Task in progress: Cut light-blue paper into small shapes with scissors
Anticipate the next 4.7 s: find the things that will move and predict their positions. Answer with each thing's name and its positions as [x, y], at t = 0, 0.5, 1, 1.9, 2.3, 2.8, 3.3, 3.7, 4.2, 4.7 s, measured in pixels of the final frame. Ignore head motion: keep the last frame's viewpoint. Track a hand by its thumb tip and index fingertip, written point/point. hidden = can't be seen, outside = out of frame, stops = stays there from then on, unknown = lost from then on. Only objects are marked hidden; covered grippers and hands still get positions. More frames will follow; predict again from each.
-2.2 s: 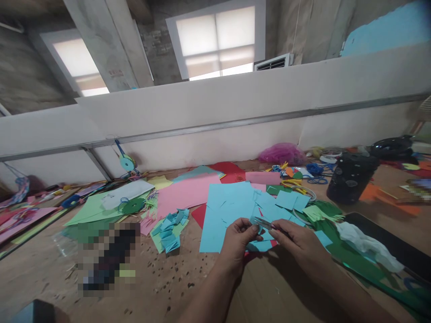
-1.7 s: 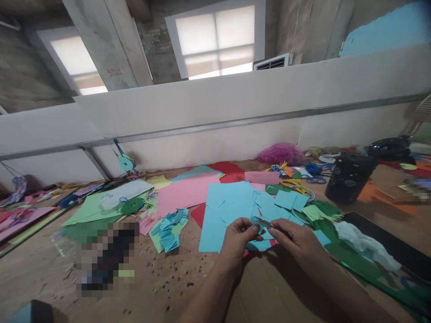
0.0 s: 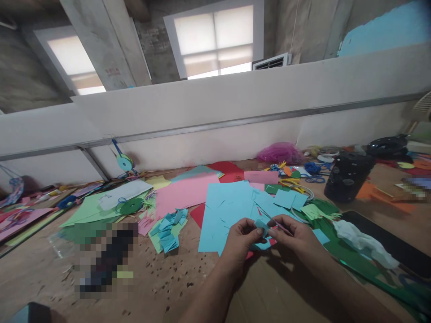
small folded light-blue paper piece: [262, 228] [263, 229] [266, 229] [262, 228] [255, 223] stops
left hand: [266, 229]/[261, 230] [269, 231]/[263, 229] [265, 230]/[267, 225] [268, 230]/[262, 230] [259, 223]/[253, 224] stops

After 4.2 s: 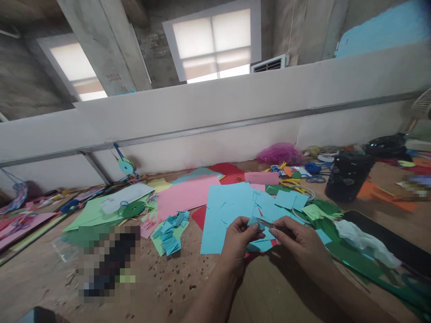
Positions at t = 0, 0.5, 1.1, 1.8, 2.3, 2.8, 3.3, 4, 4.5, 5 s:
small folded light-blue paper piece: [255, 223] [255, 224] [256, 225] [257, 226] [258, 227] [258, 227] [260, 226] [265, 230] [265, 230] [263, 236]
left hand: [260, 224]/[255, 226] [260, 224]/[254, 226] [261, 225]/[255, 228] [262, 227]/[256, 229] [263, 227]/[256, 229] [264, 227]/[257, 230] [261, 224]/[256, 227] [267, 226]/[264, 233] stops
right hand: [271, 228]/[273, 235] [271, 228]/[274, 236] [271, 228]/[273, 236] [271, 230]/[272, 236] [271, 229]/[272, 236] [271, 229]/[272, 236] [274, 225]/[276, 224] [272, 224]/[277, 231] [272, 225]/[277, 234] [273, 228]/[267, 219]

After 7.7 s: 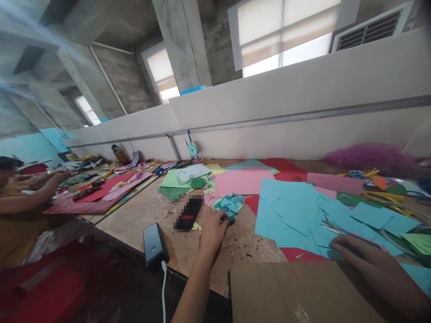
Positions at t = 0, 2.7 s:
bunch of folded light-blue paper pieces: [229, 207] [231, 217]

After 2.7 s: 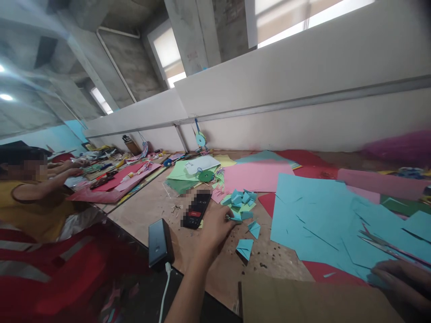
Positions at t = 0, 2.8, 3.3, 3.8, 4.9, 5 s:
bunch of folded light-blue paper pieces: [241, 215] [246, 229] [247, 235] [255, 225] stops
left hand: [233, 223]/[233, 220] [245, 200]/[245, 195] [249, 201]/[251, 197] [254, 211]/[257, 205] [313, 283]/[335, 287] [338, 262]/[357, 259]

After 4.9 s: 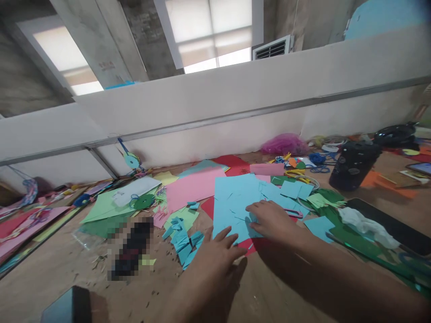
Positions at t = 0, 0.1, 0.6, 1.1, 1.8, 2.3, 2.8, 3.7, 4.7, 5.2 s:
long light-blue paper strip: [251, 224] [250, 223] [243, 225] [243, 218] [244, 210] [254, 210] [250, 211] [232, 199] [247, 226] [251, 226]
left hand: [239, 264]/[252, 257] [247, 238]/[257, 229] [232, 200]/[236, 201] [229, 199]/[232, 209] [244, 209]/[245, 200] [252, 217]/[253, 207] [239, 217]/[240, 217] [240, 205]/[244, 206] [243, 207]/[241, 202] [244, 207]/[244, 210]
right hand: [255, 221]/[250, 216] [253, 218]/[249, 217] [256, 218]/[252, 223] [252, 209]/[249, 211] [250, 203]/[250, 199] [259, 193]/[257, 190] [264, 188]/[266, 184] [257, 201]/[259, 198] [248, 208]/[253, 209] [252, 201]/[255, 208]

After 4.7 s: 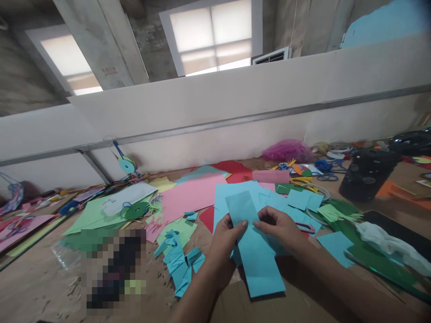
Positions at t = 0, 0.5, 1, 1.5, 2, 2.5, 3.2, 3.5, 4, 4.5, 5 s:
long light-blue paper strip: [254, 244] [258, 245] [249, 227] [269, 240] [239, 215] [236, 211] [235, 206] [236, 205] [239, 210] stops
left hand: [249, 221]/[246, 214] [249, 220]/[248, 224] [240, 211]/[237, 224] [238, 211]/[244, 210] [237, 212]/[239, 214] [238, 215]/[237, 212] [247, 221]/[244, 225] [249, 220]/[248, 225] [257, 224]/[253, 222] [254, 222]/[249, 221] [252, 221]/[246, 217]
right hand: [254, 221]/[259, 223] [259, 214]/[263, 222] [262, 210]/[259, 211] [277, 217]/[271, 214] [266, 214]/[257, 200] [264, 233]/[249, 226] [259, 217]/[264, 218] [261, 214]/[267, 217] [259, 216]/[264, 215] [258, 217]/[261, 219] [256, 220]/[260, 220]

